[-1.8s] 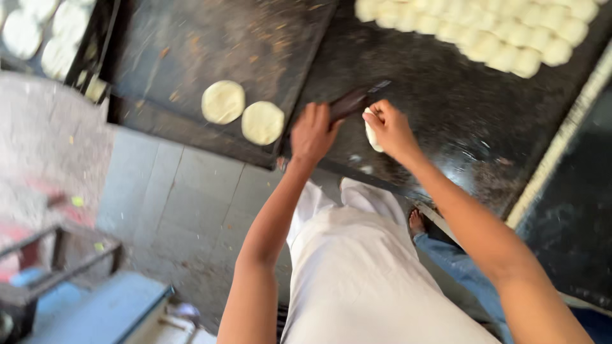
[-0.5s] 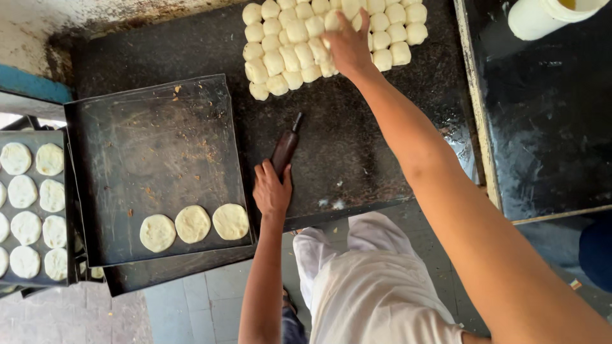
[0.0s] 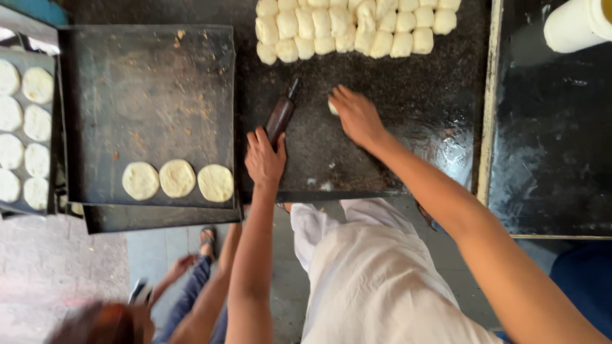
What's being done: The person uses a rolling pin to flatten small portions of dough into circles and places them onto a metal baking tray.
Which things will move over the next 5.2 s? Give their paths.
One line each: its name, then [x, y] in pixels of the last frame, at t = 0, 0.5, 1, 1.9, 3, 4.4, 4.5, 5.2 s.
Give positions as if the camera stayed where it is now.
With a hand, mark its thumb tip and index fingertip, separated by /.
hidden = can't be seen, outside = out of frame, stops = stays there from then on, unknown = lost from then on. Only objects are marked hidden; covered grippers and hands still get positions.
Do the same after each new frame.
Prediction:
dark wooden rolling pin: [279, 118] [284, 125] [313, 159] hidden [269, 128] [299, 118] stops
pale dough piece: [335, 105] [321, 140] [314, 142] [237, 152] [227, 142] stops
pale dough piece: hidden hidden hidden hidden [339, 65] [355, 105] [346, 123] [352, 132]
left hand: [283, 137]/[262, 133] [285, 140]/[265, 129] [311, 173]/[296, 152] [273, 155]/[257, 141] [270, 144]/[251, 129] [296, 141]/[278, 124] [296, 141]/[279, 123] [297, 138]/[281, 118]
right hand: [343, 111]/[333, 96] [306, 180]/[310, 139] [334, 130]/[334, 127] [229, 143]/[232, 146] [351, 77]/[341, 58] [355, 113]/[351, 96] [347, 129]/[341, 116] [357, 140]/[354, 121]

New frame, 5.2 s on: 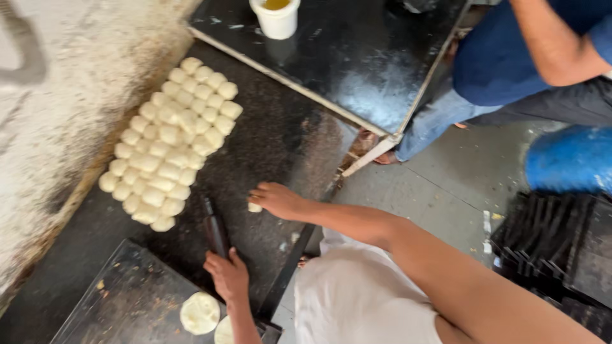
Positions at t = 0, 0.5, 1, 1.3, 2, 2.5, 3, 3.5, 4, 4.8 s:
dark wooden rolling pin: [217, 236] [207, 241] [204, 246] [205, 243] [209, 239] [208, 232] [220, 212] [245, 214] [229, 249] [244, 231]
pale dough piece: [255, 204] [255, 191] [261, 190] [261, 189] [244, 202] [236, 213] [248, 212] [249, 215] [254, 216] [174, 328]
left hand: [232, 249]/[208, 253] [225, 249]/[201, 257] [221, 252]/[197, 262] [222, 250]/[198, 260] [229, 246]/[205, 254] [227, 243]/[207, 251] [220, 223]/[199, 227] [248, 220]/[227, 228] [244, 248]/[226, 261] [256, 243]/[236, 248]
right hand: [263, 203]/[247, 198] [265, 199]/[247, 184] [277, 193]/[254, 184] [272, 191]/[256, 177] [260, 206]/[234, 200] [236, 211]/[219, 207] [239, 228]/[240, 215] [230, 189]/[237, 187] [245, 203]/[238, 192] [164, 314]/[163, 316]

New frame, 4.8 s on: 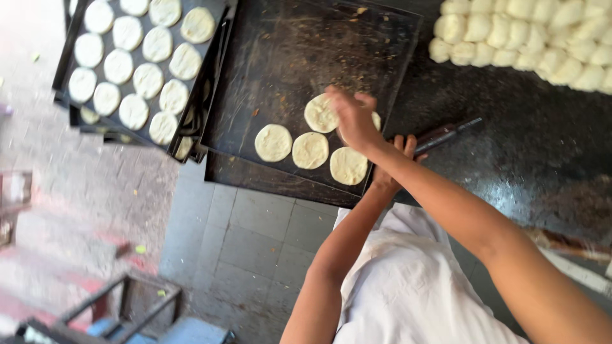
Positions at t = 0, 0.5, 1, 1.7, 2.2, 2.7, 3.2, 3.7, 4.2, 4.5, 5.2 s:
dark wooden rolling pin: [432, 140] [427, 140] [429, 133] [428, 127] [437, 124] [433, 126] [431, 115] [431, 101] [434, 96] [435, 94] [446, 106]
pale dough piece: [440, 51] [436, 43] [499, 146] [486, 144] [485, 146] [485, 146] [505, 112] [486, 114] [465, 128] [458, 143] hidden
left hand: [421, 159]/[409, 139] [425, 156]/[410, 137] [426, 150]/[408, 137] [426, 146]/[406, 136] [430, 142]/[415, 125] [424, 143]/[414, 121] [420, 134]/[410, 113] [425, 122]/[410, 103] [426, 119]/[413, 99] [424, 118]/[413, 96] [431, 125]/[425, 102]
right hand: [341, 100]/[334, 99] [444, 50]/[432, 40] [505, 166]/[525, 141] [492, 150]/[495, 147] [577, 232]/[579, 227] [568, 225]/[564, 218] [516, 131]/[526, 108] [489, 141]/[495, 119] [476, 148]/[481, 123] [474, 163]/[480, 139] [494, 136]/[505, 113]

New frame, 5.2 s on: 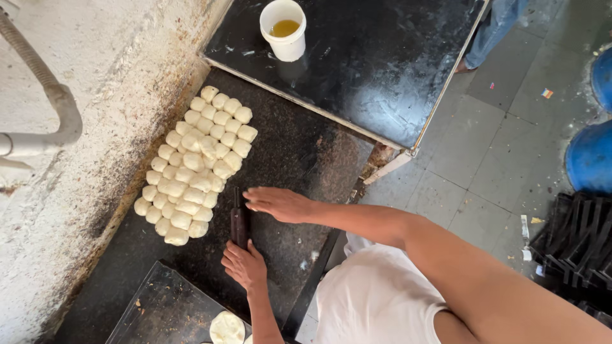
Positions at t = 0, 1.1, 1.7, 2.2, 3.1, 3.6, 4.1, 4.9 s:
dark wooden rolling pin: [239, 227] [241, 226] [237, 227] [238, 222] [237, 223] [236, 221] [233, 227] [266, 225]
pale dough piece: hidden [276, 212] [275, 209] [271, 212] [278, 202] [276, 204] [265, 211] [262, 224]
left hand: [250, 241]/[229, 243] [252, 234]/[232, 242] [249, 234]/[229, 241] [249, 234]/[230, 239] [247, 234]/[227, 237] [249, 232]/[227, 235] [243, 237]/[222, 237] [271, 230]/[254, 241]
right hand: [268, 206]/[251, 199] [293, 214]/[262, 221] [285, 213]/[265, 203] [281, 214]/[265, 208] [280, 229]/[258, 213] [273, 248]/[261, 208] [279, 250]/[263, 216] [260, 196]/[257, 194]

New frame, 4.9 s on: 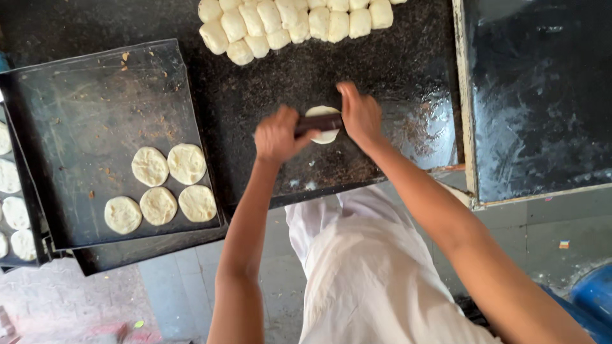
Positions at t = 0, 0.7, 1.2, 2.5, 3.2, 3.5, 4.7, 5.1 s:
dark wooden rolling pin: [318, 123] [324, 103] [280, 123] [284, 131] [278, 112] stops
pale dough piece: [322, 124] [322, 124] [334, 122] [126, 172] stops
pale dough piece: [240, 53] [240, 53] [240, 53] [256, 48] [321, 113] [335, 128] [303, 136] [298, 145]
left hand: [320, 132]/[293, 122] [314, 92]/[290, 76] [278, 141]/[256, 128] [286, 143]/[272, 123] [283, 131]/[259, 119] [285, 128]/[262, 116] [276, 127]/[257, 110] [276, 127]/[257, 112]
right hand: [343, 92]/[342, 86] [349, 74]/[346, 66] [337, 111]/[339, 101] [267, 57]/[257, 43] [331, 131]/[324, 111] [336, 134]/[334, 113] [310, 147]/[295, 132] [304, 141]/[285, 141]

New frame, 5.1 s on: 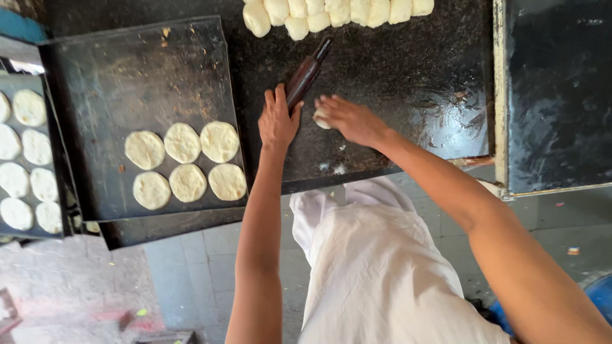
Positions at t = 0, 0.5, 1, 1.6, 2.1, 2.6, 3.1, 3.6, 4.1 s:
dark wooden rolling pin: [301, 81] [306, 86] [316, 97] [293, 115] [305, 113] [316, 111] [303, 112] [304, 99] [306, 90]
pale dough piece: [323, 118] [327, 112] [323, 111] [347, 110] [202, 145] [131, 176] stops
pale dough piece: [297, 28] [297, 28] [297, 28] [297, 28] [297, 28] [297, 28] [307, 37] [359, 92] [348, 86]
left hand: [300, 103]/[280, 86] [305, 99]/[282, 91] [313, 97]/[284, 95] [299, 125]/[282, 123] [328, 130]/[323, 115] [319, 134]/[310, 119] [302, 129]/[283, 116] [309, 115]/[285, 110] [309, 112]/[287, 104]
right hand: [329, 116]/[309, 116] [329, 131]/[327, 115] [333, 56]/[330, 51] [346, 100]/[345, 89] [190, 128]/[202, 136] [155, 184]/[146, 178] [311, 50]/[303, 33] [374, 107]/[362, 89] [357, 109]/[330, 106]

